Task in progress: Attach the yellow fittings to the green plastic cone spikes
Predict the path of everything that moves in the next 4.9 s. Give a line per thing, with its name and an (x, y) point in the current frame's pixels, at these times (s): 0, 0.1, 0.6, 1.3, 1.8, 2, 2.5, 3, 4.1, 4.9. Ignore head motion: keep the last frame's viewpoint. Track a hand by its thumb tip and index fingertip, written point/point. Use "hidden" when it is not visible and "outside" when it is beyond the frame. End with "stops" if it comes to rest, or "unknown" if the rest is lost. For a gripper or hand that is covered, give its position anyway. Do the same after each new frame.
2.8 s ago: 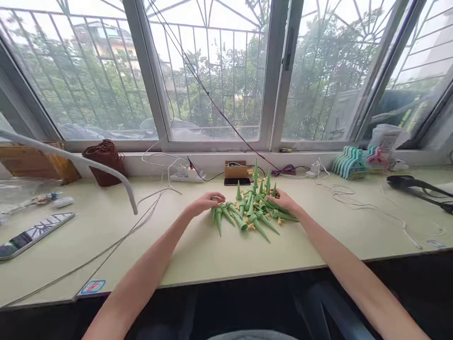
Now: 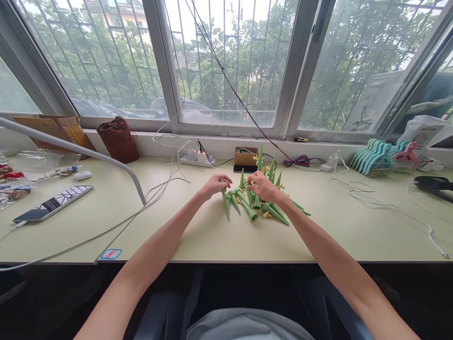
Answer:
small green plastic cone spike: hidden hidden hidden hidden hidden hidden (224, 194) (226, 195) (230, 196) (236, 196)
small yellow fitting: hidden hidden (257, 177) (246, 185) (244, 181) (243, 180) hidden hidden (236, 194) (237, 185)
left hand: (226, 188)/(232, 185) (226, 188)/(232, 185) (227, 186)/(231, 183) (238, 189)/(236, 188) (235, 186)/(232, 184) (229, 181)/(226, 183) (231, 178)/(226, 183) (234, 180)/(229, 185) (236, 183)/(233, 187) (239, 185)/(236, 191)
right hand: (248, 186)/(248, 186) (251, 183)/(251, 184) (256, 179)/(257, 178) (248, 184)/(249, 188) (249, 184)/(246, 186) (245, 184)/(242, 183) (235, 197)/(237, 201) (241, 201)/(238, 201) (238, 198)/(239, 200) (240, 187)/(234, 181)

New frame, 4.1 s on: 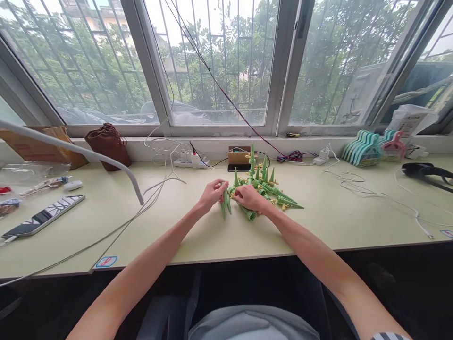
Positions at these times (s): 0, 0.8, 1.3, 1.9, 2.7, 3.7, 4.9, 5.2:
small green plastic cone spike: (226, 196) (232, 196) (234, 195) (234, 195) (235, 196) (235, 194) (227, 196) (227, 196)
right hand: (234, 197)/(236, 199) (235, 186)/(229, 181) (235, 188)/(237, 185) (234, 185)/(239, 187) (234, 185)/(238, 187) (235, 183)/(240, 186) (232, 189)/(234, 194) (233, 189)/(237, 196)

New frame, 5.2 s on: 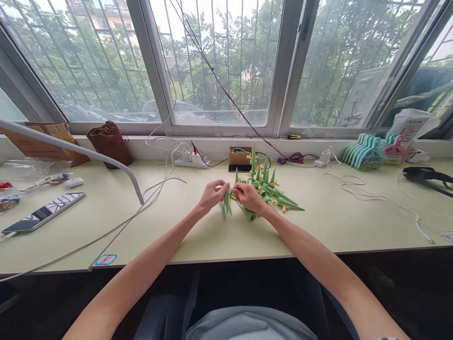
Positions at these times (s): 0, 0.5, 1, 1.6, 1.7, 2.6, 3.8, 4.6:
small green plastic cone spike: (227, 196) (228, 196) (229, 198) (231, 199) (231, 199) (234, 196) (235, 189) (234, 186)
left hand: (233, 184)/(227, 191) (233, 183)/(228, 191) (235, 187)/(230, 192) (234, 187)/(230, 192) (235, 187)/(231, 192) (236, 185)/(232, 182) (233, 182)/(233, 199) (238, 195)/(237, 195)
right hand: (233, 190)/(237, 196) (233, 188)/(240, 196) (234, 184)/(240, 196) (232, 187)/(238, 195) (232, 187)/(238, 195) (235, 180)/(244, 196) stops

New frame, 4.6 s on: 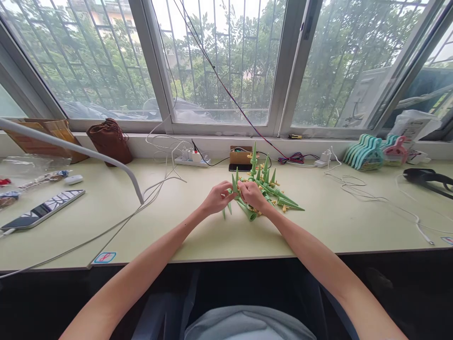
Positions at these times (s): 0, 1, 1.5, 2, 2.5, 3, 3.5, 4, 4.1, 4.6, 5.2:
left hand: (238, 194)/(237, 194) (233, 180)/(229, 182) (237, 186)/(233, 186) (239, 192)/(235, 187) (237, 187)/(233, 180) (227, 175)/(227, 196) (232, 181)/(233, 197) (238, 192)/(235, 194) (238, 192)/(235, 194) (238, 189)/(238, 187) (235, 182)/(234, 187)

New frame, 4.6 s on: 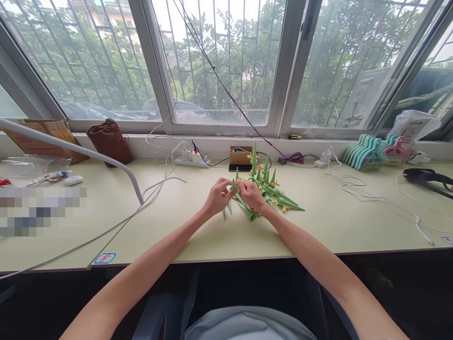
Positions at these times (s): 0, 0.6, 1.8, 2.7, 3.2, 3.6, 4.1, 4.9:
left hand: (238, 189)/(237, 187) (235, 183)/(234, 187) (235, 184)/(232, 179) (237, 189)/(233, 196) (236, 193)/(238, 192) (238, 192)/(236, 194) (237, 190)/(234, 197) (232, 183)/(232, 196)
right hand: (237, 180)/(243, 192) (236, 181)/(242, 193) (238, 179)/(243, 195) (236, 182)/(243, 193) (238, 184)/(244, 197) (237, 183)/(247, 193) (236, 185)/(244, 194) (226, 197)/(239, 200)

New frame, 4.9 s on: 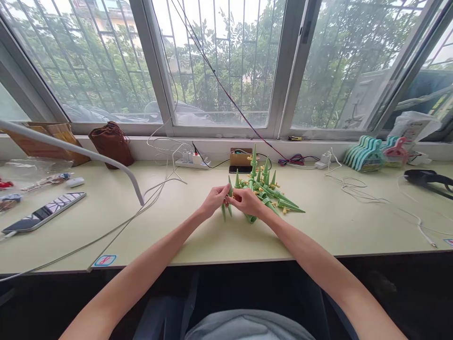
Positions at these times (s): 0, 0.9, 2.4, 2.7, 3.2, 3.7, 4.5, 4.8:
small green plastic cone spike: (230, 186) (230, 183) (228, 182) (222, 180) (235, 192) (235, 193) (233, 200) (233, 200)
left hand: (233, 185)/(233, 198) (235, 188)/(234, 196) (236, 186)/(233, 194) (229, 180)/(227, 189) (240, 197)/(231, 204) (240, 199)/(233, 204) (227, 192)/(227, 192) (227, 194)/(228, 194)
right hand: (227, 199)/(239, 202) (226, 197)/(237, 203) (225, 197)/(237, 202) (233, 188)/(244, 196) (239, 189)/(238, 192) (240, 190)/(235, 191) (241, 193)/(236, 193) (240, 191)/(239, 194)

